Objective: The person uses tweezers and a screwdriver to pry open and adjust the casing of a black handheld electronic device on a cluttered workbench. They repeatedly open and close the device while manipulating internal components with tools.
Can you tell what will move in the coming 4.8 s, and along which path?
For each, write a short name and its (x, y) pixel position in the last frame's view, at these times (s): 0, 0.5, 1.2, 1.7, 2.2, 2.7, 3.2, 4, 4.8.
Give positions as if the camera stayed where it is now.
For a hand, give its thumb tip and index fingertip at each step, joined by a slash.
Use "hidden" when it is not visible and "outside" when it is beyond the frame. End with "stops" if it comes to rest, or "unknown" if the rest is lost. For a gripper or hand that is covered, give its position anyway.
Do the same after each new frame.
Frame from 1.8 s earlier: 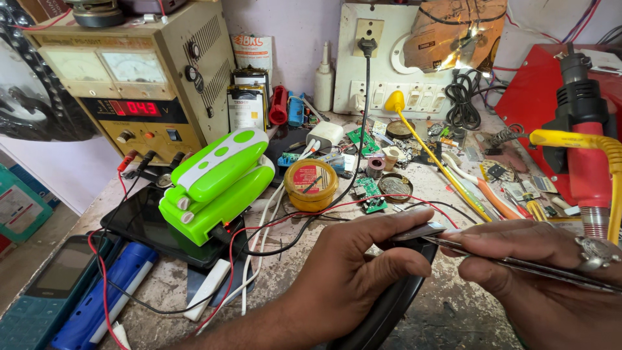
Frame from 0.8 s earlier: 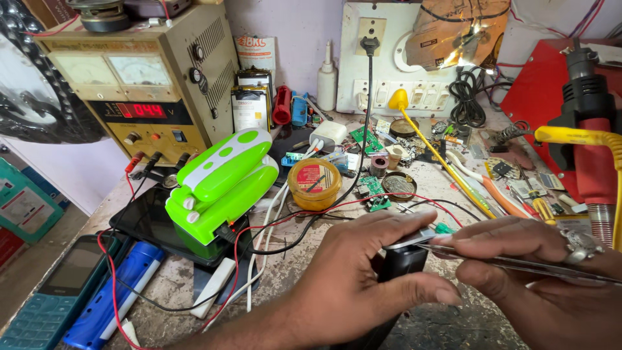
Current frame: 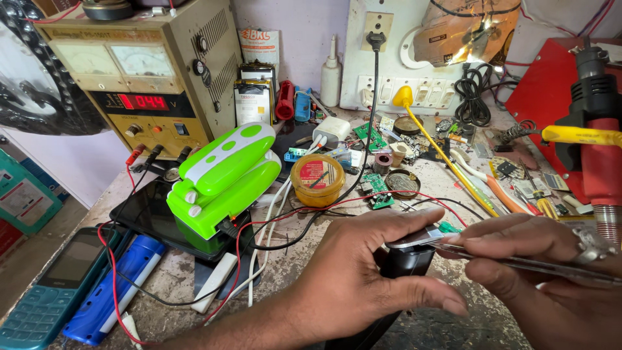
metal tweezers: (533, 264) (532, 277) (520, 274) (523, 278) (534, 268) (542, 262) (541, 260) (535, 271) (530, 260)
left hand: (452, 308)/(435, 215) (453, 305)/(442, 216) (443, 299)/(433, 218) (449, 301)/(436, 220) (443, 289)/(442, 220) (430, 253)/(450, 213) (395, 221)/(436, 216) (402, 239)/(435, 236) (401, 243)/(432, 237)
right hand: (475, 265)/(481, 250) (463, 266)/(476, 251) (466, 272)/(476, 252) (457, 267)/(464, 253) (482, 265)/(492, 248) (489, 261)/(500, 242) (487, 258)/(498, 235) (476, 269)/(483, 244) (486, 260)/(493, 246)

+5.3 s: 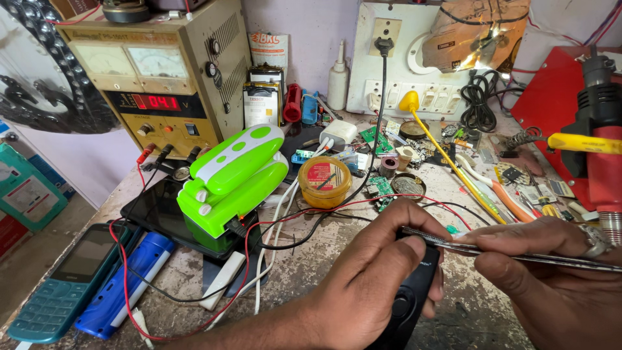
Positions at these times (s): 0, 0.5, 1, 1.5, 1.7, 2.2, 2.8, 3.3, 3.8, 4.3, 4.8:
black hair trimmer: (408, 295) (407, 294) (401, 289) (404, 288) (405, 288) (406, 290) (407, 294) (386, 292) (386, 295) (393, 297) (395, 302)
metal tweezers: (539, 259) (537, 252) (532, 240) (526, 237) (525, 239) (524, 239) (531, 243) (533, 259) (526, 292) (521, 306) (521, 313)
left hand: (412, 244)/(440, 240) (412, 241)/(440, 237) (410, 236)/(436, 227) (410, 233)/(429, 225) (413, 233)/(431, 226) (418, 248)/(432, 225) (419, 249)/(431, 226) (399, 236)/(417, 233) (395, 223)/(413, 253) (405, 229)/(420, 260) (409, 238)/(424, 264)
right hand: (493, 258)/(500, 246) (487, 252)/(488, 247) (491, 239)/(486, 231) (488, 236)/(484, 230) (495, 241)/(494, 227) (490, 244)/(490, 228) (493, 239)/(492, 228) (498, 262)/(500, 243) (468, 286)/(484, 262) (451, 285)/(457, 257) (459, 284)/(474, 270)

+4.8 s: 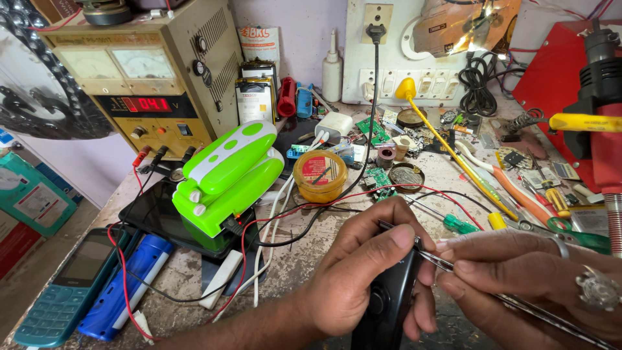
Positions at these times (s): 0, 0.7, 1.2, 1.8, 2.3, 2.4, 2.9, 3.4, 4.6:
black hair trimmer: (387, 296) (390, 295) (391, 292) (400, 289) (405, 289) (405, 289) (409, 290) (408, 287) (406, 295)
metal tweezers: (515, 302) (521, 291) (522, 273) (523, 246) (523, 237) (523, 237) (529, 237) (532, 229) (531, 230)
left hand: (399, 230)/(416, 256) (399, 226)/(424, 244) (402, 224)/(416, 239) (404, 240)/(431, 216) (406, 238)/(438, 212) (406, 238)/(437, 213) (407, 235)/(440, 212) (408, 234)/(440, 210) (408, 243)/(435, 224)
right hand: (453, 275)/(466, 260) (451, 285)/(473, 266) (458, 270)/(460, 253) (475, 245)/(483, 231) (485, 241)/(489, 226) (487, 242)/(490, 228) (487, 240)/(489, 227) (492, 228)/(485, 217) (480, 227)/(474, 220)

